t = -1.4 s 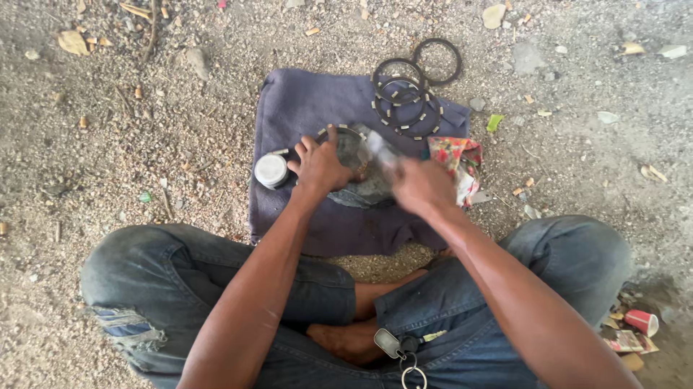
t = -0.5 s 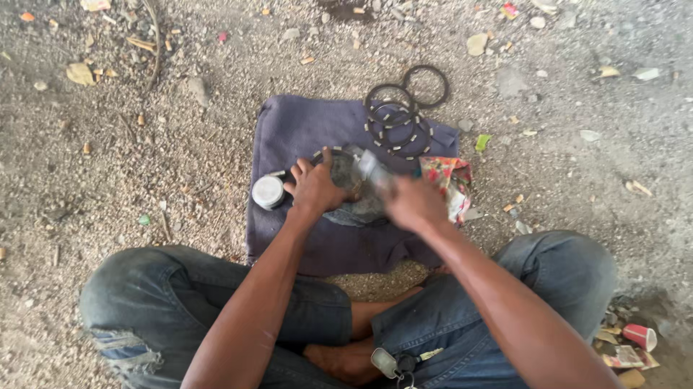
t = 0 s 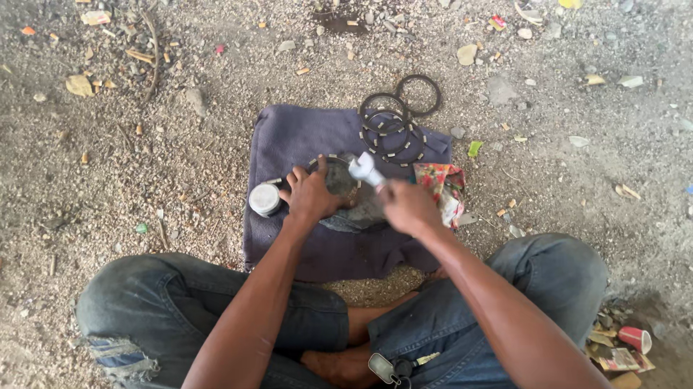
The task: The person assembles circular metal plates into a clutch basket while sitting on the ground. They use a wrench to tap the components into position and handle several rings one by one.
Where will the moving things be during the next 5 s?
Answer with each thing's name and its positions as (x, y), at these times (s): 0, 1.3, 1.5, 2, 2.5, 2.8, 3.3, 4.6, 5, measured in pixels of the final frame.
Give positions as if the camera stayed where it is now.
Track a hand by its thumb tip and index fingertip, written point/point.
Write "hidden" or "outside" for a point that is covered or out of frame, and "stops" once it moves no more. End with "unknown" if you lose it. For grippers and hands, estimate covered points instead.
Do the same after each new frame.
silver open-end wrench: (379, 184) (390, 180) (377, 198) (380, 204) (381, 205) (379, 207) (379, 207) (391, 186) (383, 207)
dark clutch plate ring: (334, 182) (334, 196) stops
left hand: (354, 205)/(319, 154) (359, 215)/(318, 192) (361, 215)/(320, 190) stops
right hand: (384, 190)/(387, 194) (394, 201)/(399, 212) (385, 209)/(390, 221) (382, 211)/(390, 223) (382, 213)/(387, 225) (380, 213)/(393, 225) (379, 215)/(388, 223) (393, 202)/(398, 214) (384, 213)/(394, 224)

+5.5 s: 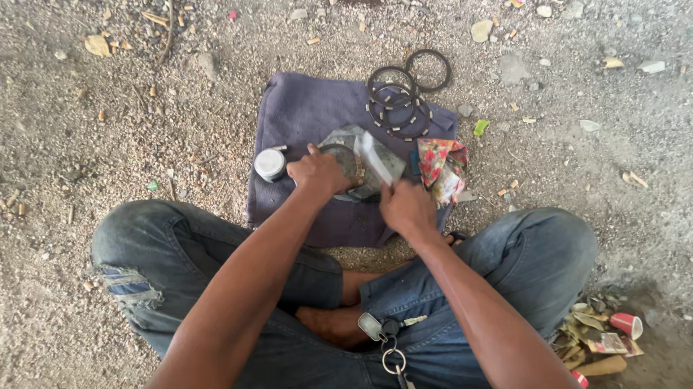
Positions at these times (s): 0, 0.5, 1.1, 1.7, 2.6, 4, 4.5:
silver open-end wrench: (382, 172) (388, 163) (387, 160) (384, 171) (379, 185) (395, 150) (395, 142)
dark clutch plate ring: (338, 169) (338, 169) (338, 170) (338, 170) (338, 171) (345, 132) (354, 162)
left hand: (362, 186)/(324, 159) (363, 187)/(324, 163) (363, 188)/(324, 163) (362, 190)/(327, 163) (365, 188)/(327, 164) (329, 120)/(332, 119) (337, 145)/(352, 133)
right hand: (384, 184)/(392, 195) (390, 176)/(396, 187) (388, 176)/(395, 188) (384, 185)/(394, 196) (378, 191)/(390, 200) (397, 160)/(409, 162) (396, 153)/(407, 152)

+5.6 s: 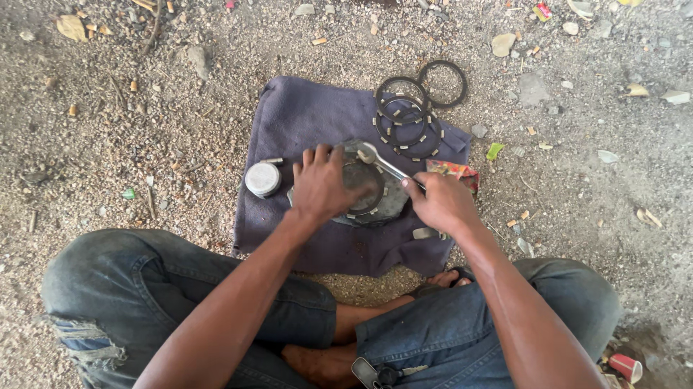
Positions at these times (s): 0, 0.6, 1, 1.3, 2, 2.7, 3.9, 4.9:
silver open-end wrench: (401, 175) (398, 181) (403, 184) (404, 173) (402, 193) (408, 187) stops
left hand: (370, 191)/(340, 147) (364, 222)/(338, 156) (352, 228)/(340, 164) (349, 229)/(339, 165) (348, 229)/(339, 168) (345, 202)/(311, 150) (369, 219)/(328, 165) (358, 209)/(347, 147)
right hand: (403, 182)/(413, 185) (403, 190)/(410, 190) (410, 195)/(421, 205) (413, 190)/(422, 203) (402, 200)/(415, 211) (412, 199)/(427, 209) (414, 194)/(427, 202) (419, 193)/(430, 196)

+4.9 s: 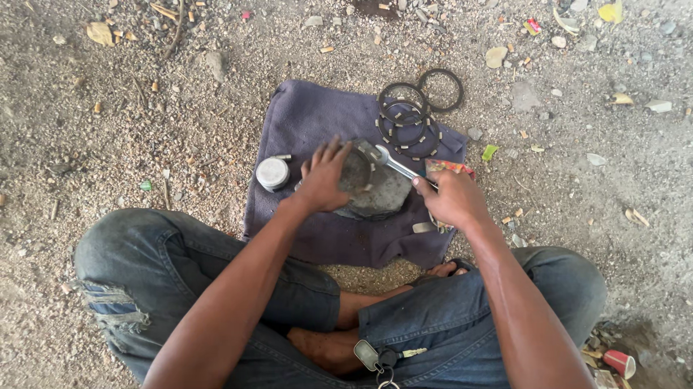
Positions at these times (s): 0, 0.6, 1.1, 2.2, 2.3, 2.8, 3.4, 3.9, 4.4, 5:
silver open-end wrench: (409, 173) (405, 180) (399, 193) (394, 189) (409, 176) (395, 201) (394, 200) (409, 178) (402, 188) (406, 181)
left hand: (359, 199)/(349, 140) (351, 188)/(317, 131) (351, 196)/(325, 135) (353, 198)/(323, 138) stops
right hand: (415, 181)/(426, 185) (412, 188)/(422, 193) (407, 204)/(416, 214) (401, 206)/(408, 218) (411, 195)/(418, 207) (401, 212)/(408, 223) (395, 209)/(402, 217) (408, 193)/(413, 207) (406, 202)/(409, 213) (407, 197)/(407, 209)

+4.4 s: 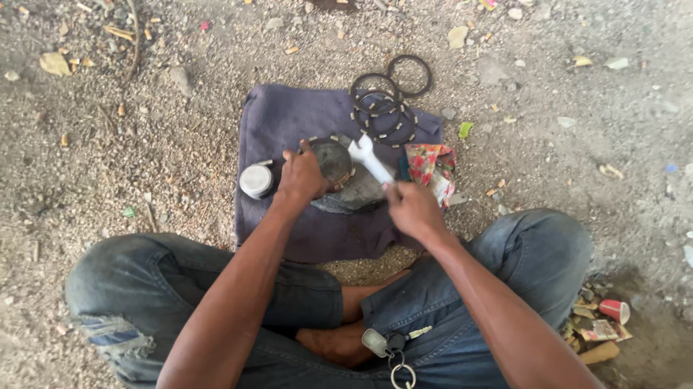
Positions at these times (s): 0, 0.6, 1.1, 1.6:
silver open-end wrench: (381, 174) (384, 166) (377, 183) (378, 189)

